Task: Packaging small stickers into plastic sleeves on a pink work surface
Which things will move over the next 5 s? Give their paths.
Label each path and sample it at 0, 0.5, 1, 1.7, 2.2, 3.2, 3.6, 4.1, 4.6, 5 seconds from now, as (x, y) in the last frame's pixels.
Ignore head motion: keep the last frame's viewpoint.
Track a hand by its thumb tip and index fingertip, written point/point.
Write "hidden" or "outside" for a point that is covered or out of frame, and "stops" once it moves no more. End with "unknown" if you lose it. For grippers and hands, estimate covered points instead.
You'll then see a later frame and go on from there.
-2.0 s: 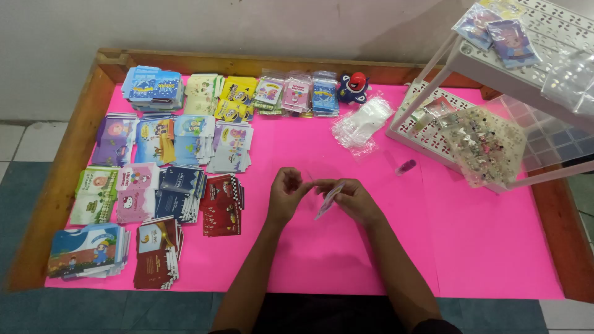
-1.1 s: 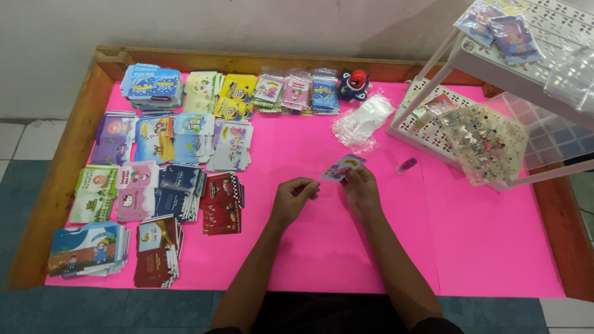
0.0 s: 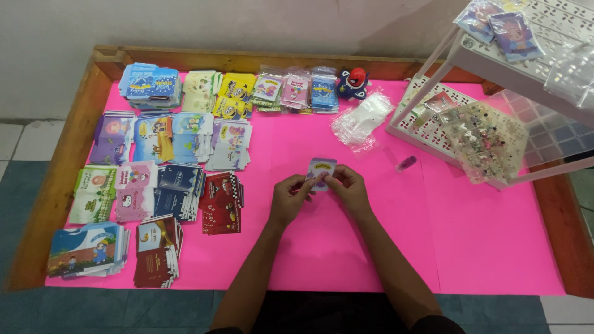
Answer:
lavender cartoon card: (321, 173) (316, 193) (318, 191) (291, 103) (266, 87) stops
clear plastic sleeve: (315, 196) (314, 197) (318, 189) (291, 99) (266, 84) stops
left hand: (313, 181)/(315, 182) (315, 182)/(317, 183) (312, 183)/(312, 178) (295, 170)/(298, 166) (294, 172)/(296, 168) (306, 182)/(309, 180) (307, 183)/(309, 181) (310, 187)/(312, 185) (283, 169)/(284, 165) (217, 113)/(209, 105)
right hand: (321, 178)/(324, 174) (320, 184)/(322, 172) (325, 181)/(330, 162) (289, 111)/(293, 98) (267, 94)/(269, 86) (316, 182)/(311, 176) stops

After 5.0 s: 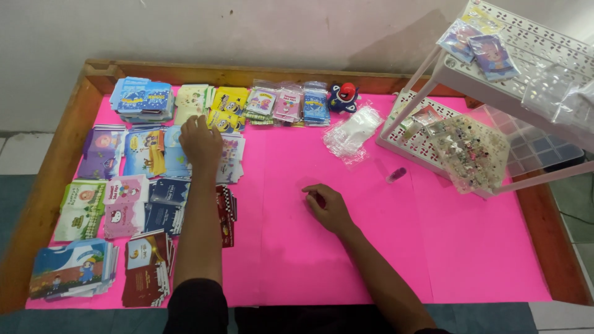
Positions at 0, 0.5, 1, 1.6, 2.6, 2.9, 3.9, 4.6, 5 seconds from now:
cream foldable card: (191, 102) (193, 98) (190, 99) (279, 171) (313, 181) stops
left hand: (211, 126)/(204, 118) (200, 117)/(196, 116) (194, 116)/(189, 113) (288, 152)/(290, 146) (311, 205)/(310, 203) (309, 205)/(309, 202) (306, 200)/(302, 198) (316, 201)/(310, 198) (307, 201)/(304, 195)
right hand: (310, 197)/(304, 191) (309, 195)/(303, 190) (308, 195)/(302, 190) (315, 196)/(337, 161) (318, 204)/(321, 201) (317, 205)/(319, 203) (333, 197)/(332, 185) (327, 199)/(327, 196) (327, 200)/(327, 192)

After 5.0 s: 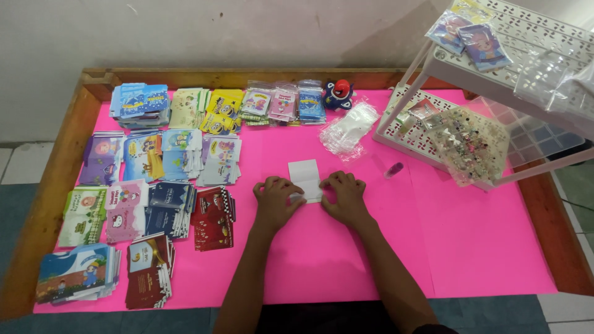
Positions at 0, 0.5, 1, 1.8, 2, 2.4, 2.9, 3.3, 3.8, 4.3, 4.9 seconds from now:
cream foldable card: (305, 181) (306, 183) (305, 186) (307, 194) (308, 194) (304, 189) stops
purple glue stick: (394, 170) (394, 170) (394, 170) (394, 170) (396, 171) (335, 185) (318, 203) (318, 205) (317, 205) (323, 189) (317, 203)
left hand: (303, 199)/(301, 194) (295, 203)/(297, 195) (296, 187)/(292, 175) (291, 196)/(300, 190) (293, 196)/(298, 188) (292, 191)/(291, 184) stops
right hand: (323, 197)/(323, 189) (324, 201)/(322, 179) (324, 202)/(323, 177) (380, 171)/(406, 164) (380, 170)/(400, 165) (329, 190)/(330, 171) (308, 208)/(308, 200) (306, 209)/(306, 201) (305, 209)/(305, 202) (313, 191)/(316, 182) (309, 205)/(312, 197)

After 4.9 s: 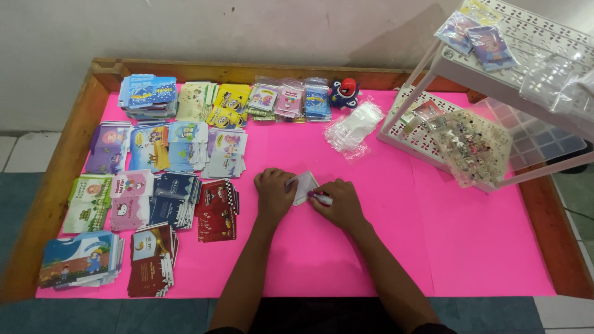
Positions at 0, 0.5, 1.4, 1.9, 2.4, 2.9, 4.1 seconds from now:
purple glue stick: (321, 198) (358, 166) (387, 169) stops
left hand: (295, 182)/(295, 178) (307, 191)/(300, 167) (308, 196)/(308, 191) (303, 194)/(309, 190) (305, 192)/(309, 186) (299, 195)/(301, 183) (298, 198)/(304, 197)
right hand: (313, 200)/(316, 191) (352, 171)/(359, 162) (373, 172)/(387, 159) (332, 180)/(330, 172) (312, 195)/(312, 180) (316, 197)/(319, 182) (314, 192)/(318, 184)

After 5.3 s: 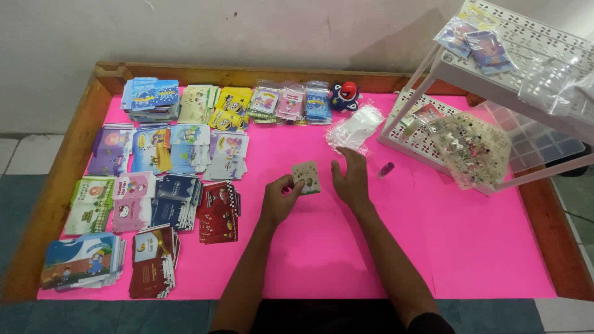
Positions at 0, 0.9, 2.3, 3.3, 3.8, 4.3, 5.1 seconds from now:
cream foldable card: (305, 178) (318, 195) (310, 193) (312, 195) (336, 175) (329, 174) (327, 177)
clear plastic sleeve: hidden (318, 177) (303, 174) (303, 179) (316, 194) (314, 194) (310, 197)
left hand: (302, 184)/(299, 190) (314, 197)/(308, 199) (298, 179)/(286, 166) (299, 179)/(300, 174) (317, 193)/(315, 186) (314, 188)/(315, 183) (313, 190)/(313, 181)
right hand: (336, 163)/(336, 150) (321, 175)/(316, 171) (314, 193)/(316, 191) (315, 196)/(317, 193) (339, 175)/(339, 175) (332, 176)/(335, 178) (325, 183)/(325, 177)

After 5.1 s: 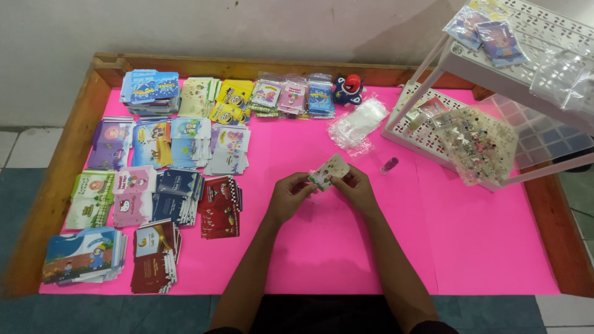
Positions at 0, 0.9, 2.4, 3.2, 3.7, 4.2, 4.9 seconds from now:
cream foldable card: (329, 173) (332, 179) (330, 181) (325, 182) (315, 197) (322, 192) (314, 128)
clear plastic sleeve: (313, 193) (314, 200) (313, 203) (315, 200) (314, 197) (322, 189) (315, 124)
left hand: (315, 186)/(316, 176) (318, 190)/(318, 183) (322, 195)/(319, 174) (319, 190)/(319, 172) (315, 187)/(311, 168) (315, 188)/(316, 181) (296, 170)/(298, 166)
right hand: (328, 179)/(328, 173) (330, 185)/(327, 180) (327, 184)/(334, 186) (317, 186)/(322, 184) (316, 189)/(318, 179) (330, 179)/(327, 173) (319, 137)/(320, 130)

